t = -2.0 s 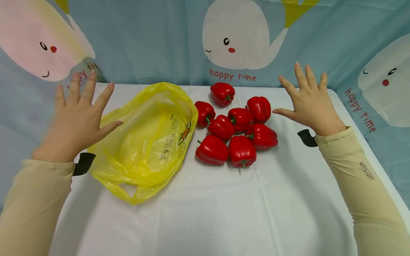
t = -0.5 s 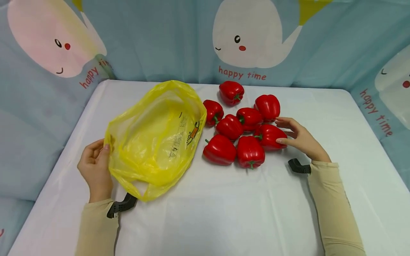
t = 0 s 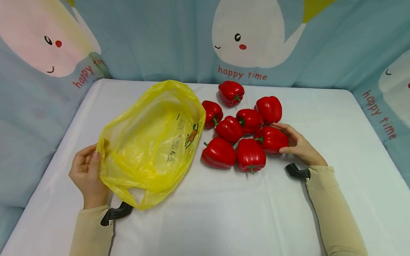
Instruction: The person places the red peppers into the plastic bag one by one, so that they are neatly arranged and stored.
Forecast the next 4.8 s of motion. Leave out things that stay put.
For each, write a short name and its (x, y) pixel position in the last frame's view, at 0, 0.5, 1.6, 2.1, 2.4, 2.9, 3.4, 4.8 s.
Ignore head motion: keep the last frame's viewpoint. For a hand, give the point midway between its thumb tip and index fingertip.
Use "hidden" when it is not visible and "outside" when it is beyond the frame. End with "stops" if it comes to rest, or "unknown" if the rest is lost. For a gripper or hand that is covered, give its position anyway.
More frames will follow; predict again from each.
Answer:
yellow plastic bag: (152, 144) (150, 143) (154, 142) (154, 144) (154, 142) (157, 140) (155, 140) (160, 137)
red bell pepper: (273, 139) (273, 139) (273, 139) (274, 139) (276, 135) (265, 130) (221, 133) (142, 144)
left hand: (90, 148) (88, 150) (92, 147) (93, 150) (90, 149) (95, 150) (94, 149) (101, 150)
right hand: (273, 136) (272, 138) (270, 137) (274, 138) (277, 134) (267, 129) (220, 131) (137, 142)

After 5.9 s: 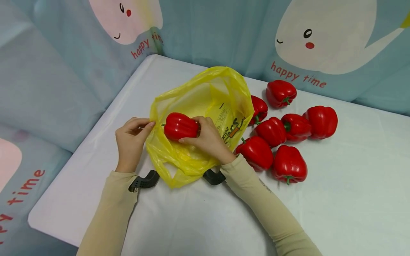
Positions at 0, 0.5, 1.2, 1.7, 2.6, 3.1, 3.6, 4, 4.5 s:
red bell pepper: (181, 127) (180, 127) (174, 120) stops
right hand: (181, 130) (184, 130) (177, 124) (180, 121) (240, 135) (272, 147) (285, 151) (285, 153) (283, 159)

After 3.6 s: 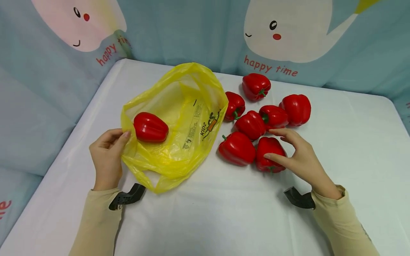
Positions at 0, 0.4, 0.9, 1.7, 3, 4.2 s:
red bell pepper: (270, 154) (271, 154) (272, 156) (271, 161) (255, 148) (205, 121)
right hand: (265, 144) (266, 145) (265, 152) (262, 161) (250, 146) (196, 118)

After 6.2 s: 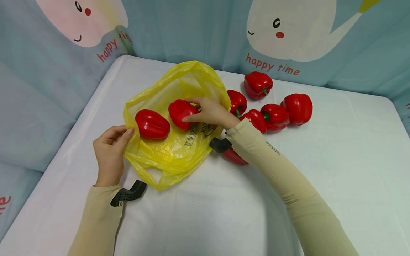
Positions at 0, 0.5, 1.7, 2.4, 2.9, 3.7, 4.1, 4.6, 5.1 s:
red bell pepper: (183, 114) (172, 111) (163, 107) stops
red bell pepper: (236, 156) (236, 156) (236, 156) (236, 156) (236, 156) (236, 146) (237, 145) stops
right hand: (179, 110) (172, 107) (171, 110) (171, 113) (218, 120) (241, 143) stops

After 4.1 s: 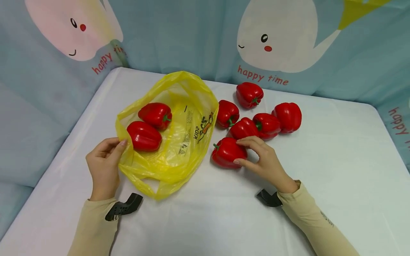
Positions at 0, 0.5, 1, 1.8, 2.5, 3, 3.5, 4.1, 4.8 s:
red bell pepper: (229, 153) (230, 151) (231, 151) (231, 155) (230, 155) (225, 156) (225, 156) (224, 157) (216, 154)
right hand: (233, 154) (232, 153) (234, 153) (232, 157) (231, 157) (228, 159) (228, 160) (228, 158) (224, 156)

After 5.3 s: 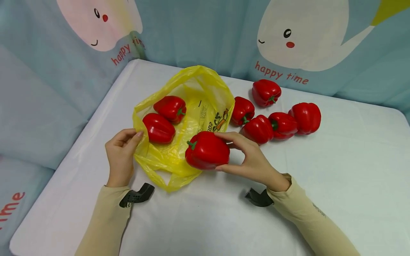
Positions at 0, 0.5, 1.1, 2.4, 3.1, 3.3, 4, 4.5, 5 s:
red bell pepper: (208, 150) (183, 149) (184, 151) (179, 151) stops
right hand: (212, 153) (185, 150) (183, 152) (186, 153) (187, 156) (187, 156) (189, 155) (205, 138) (248, 110)

